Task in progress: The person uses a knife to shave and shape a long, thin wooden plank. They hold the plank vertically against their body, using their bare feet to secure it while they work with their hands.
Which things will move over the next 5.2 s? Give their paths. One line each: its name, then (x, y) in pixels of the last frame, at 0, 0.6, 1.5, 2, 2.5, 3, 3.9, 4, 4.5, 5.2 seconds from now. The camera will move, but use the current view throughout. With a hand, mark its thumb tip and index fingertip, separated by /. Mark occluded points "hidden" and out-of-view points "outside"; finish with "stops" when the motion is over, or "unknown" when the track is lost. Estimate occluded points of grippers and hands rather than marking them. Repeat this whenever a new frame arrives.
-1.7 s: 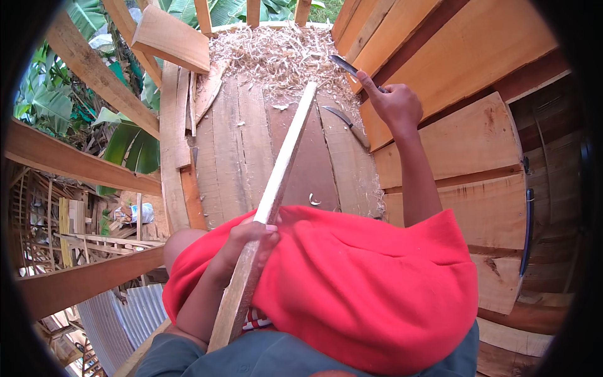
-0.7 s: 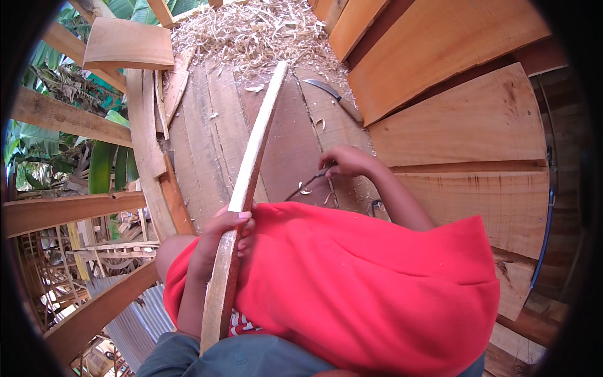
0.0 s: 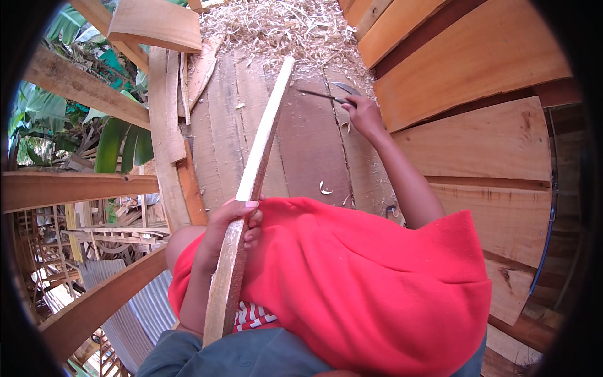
long thin wooden plank: (249, 192) (239, 190) (234, 191) (236, 192) (236, 192) (233, 193) (226, 192) (225, 192) stops
straight knife with dark handle: (332, 97) (319, 125) (286, 95) (285, 91) (277, 99) (279, 89) (248, 147) (241, 110) (240, 107) (263, 99)
left hand: (252, 203)/(263, 200) (241, 201)/(255, 197) (237, 200)/(251, 195) stops
right hand: (340, 111)/(342, 105) (338, 124)/(333, 118) (304, 111)/(300, 104) (300, 108)/(302, 101) (289, 117)/(290, 110) (287, 107)/(289, 102) (270, 133)/(271, 129) (265, 115)/(270, 111) (264, 114)/(268, 109) (283, 108)/(287, 107)

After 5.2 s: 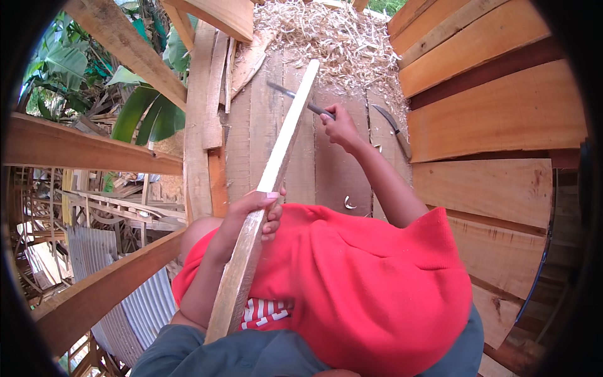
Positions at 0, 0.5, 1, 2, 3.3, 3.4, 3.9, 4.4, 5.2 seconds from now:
long thin wooden plank: (266, 190) (273, 192) (278, 193) (280, 196) (294, 201) stops
straight knife with dark handle: (307, 105) (356, 102) (336, 138) (360, 135) (371, 164) (384, 171) (391, 183) (386, 180) (387, 180)
left hand: (273, 195)/(286, 194) (278, 197)/(290, 196) (283, 199)/(293, 199) (286, 200)/(295, 200) (301, 208)/(301, 207) (299, 206)/(300, 206) (301, 208)/(301, 208) stops
right hand: (325, 118)/(328, 117) (365, 119)/(370, 117) (353, 144)/(362, 140) (376, 147)/(378, 138) (378, 182)/(382, 171) (388, 189)/(393, 179) (394, 203)/(399, 197) (387, 198)/(392, 193) (387, 197)/(391, 193)

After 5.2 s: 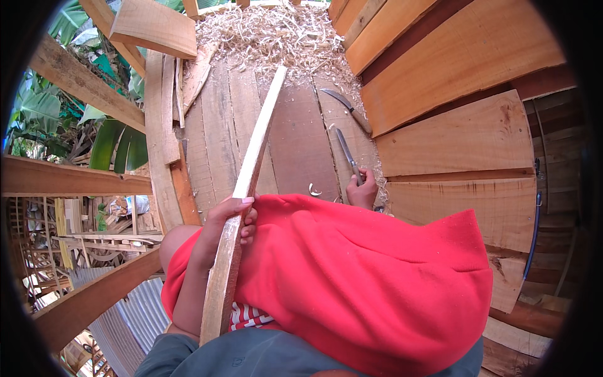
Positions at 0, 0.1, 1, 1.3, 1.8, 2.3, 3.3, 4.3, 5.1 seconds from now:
straight knife with dark handle: (351, 159) (350, 159) (337, 145) (346, 122) (355, 112) (321, 88) (353, 17) (269, 146) (276, 143)
left hand: (248, 199)/(256, 199) (247, 199)/(256, 199) (246, 200)/(251, 201) (245, 199)/(248, 201) (243, 199)/(251, 199) (236, 196)/(249, 197) (240, 197)/(249, 197) (246, 202)/(269, 197) (253, 204)/(266, 203)
right hand: (354, 177)/(358, 171) (354, 176)/(358, 170) (344, 160)/(348, 155) (353, 136)/(357, 132) (354, 125)/(359, 122) (336, 104)/(331, 95) (347, 41)/(340, 40) (283, 157)/(290, 164) (290, 132)/(300, 147)

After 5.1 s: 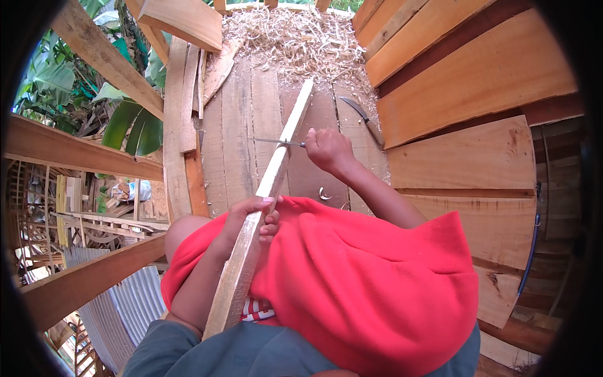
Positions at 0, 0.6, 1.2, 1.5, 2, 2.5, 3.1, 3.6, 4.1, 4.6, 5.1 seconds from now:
straight knife with dark handle: (292, 143) (269, 168) (295, 129) (293, 124) (312, 102) (273, 142) (321, 101) (321, 105) (292, 113) (302, 99) (339, 83)
left hand: (267, 199)/(279, 200) (272, 203)/(284, 205) (264, 199)/(279, 200) (257, 197)/(277, 198) (264, 202)/(284, 202) (254, 199)/(275, 197) (261, 202)/(282, 201) (257, 202)/(278, 201) (250, 210)/(276, 206) (248, 213)/(279, 211) (249, 215)/(281, 212)
right hand: (307, 135)/(314, 150) (299, 141)/(309, 156) (309, 121)/(316, 134) (304, 120)/(313, 135) (322, 102)/(328, 113) (296, 128)/(306, 140) (324, 99)/(329, 113) (333, 97)/(335, 115) (311, 110)/(318, 122) (321, 94)/(330, 106) (350, 76)/(353, 91)

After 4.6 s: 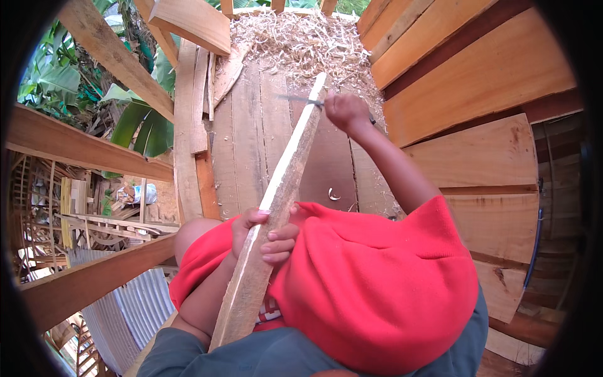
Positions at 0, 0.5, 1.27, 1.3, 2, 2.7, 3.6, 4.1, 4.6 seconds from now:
straight knife with dark handle: (313, 102) (348, 87) (307, 122) (308, 122) (316, 134) (309, 131) (296, 129) (345, 97) (307, 115)
left hand: (263, 212)/(294, 210) (264, 213)/(296, 211) (264, 208)/(288, 206) (267, 210)/(288, 208) (285, 214)/(290, 213) (284, 215)/(287, 215) (289, 219)/(290, 217) (285, 216)/(289, 213) (293, 218)/(294, 215)
right hand: (331, 97)/(340, 109) (360, 80)/(361, 94) (326, 122)/(331, 139) (327, 121)/(333, 139) (332, 129)/(335, 147) (323, 123)/(329, 140) (318, 119)/(325, 134) (344, 97)/(354, 108) (320, 118)/(321, 124)

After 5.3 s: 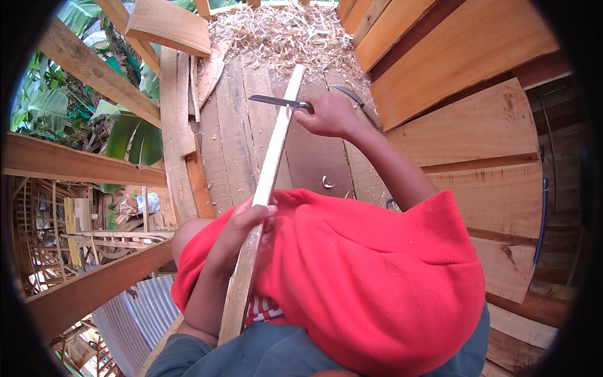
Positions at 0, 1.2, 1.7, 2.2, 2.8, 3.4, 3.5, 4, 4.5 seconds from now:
long thin wooden plank: (262, 199) (259, 199) (256, 198) (256, 197) (260, 198) (280, 202) (282, 202) (283, 203) (281, 209)
straight knife with dark handle: (288, 103) (280, 103) (313, 79) (260, 201) (312, 96) (296, 149) (287, 171) (296, 153) (297, 140)
left hand: (273, 208)/(277, 204) (270, 207)/(273, 204) (267, 207)/(271, 206) (266, 207)/(270, 204) (271, 209)/(273, 206) (294, 208)/(293, 206) (297, 207)/(293, 206) (300, 207)/(292, 204) (298, 212)/(291, 202)
right hand: (293, 114)/(308, 114) (285, 104)/(308, 119) (314, 77)/(327, 98) (269, 189)/(306, 155) (326, 109)/(330, 102) (312, 149)/(327, 162) (306, 156)/(322, 171) (314, 139)/(325, 151) (316, 129)/(323, 141)

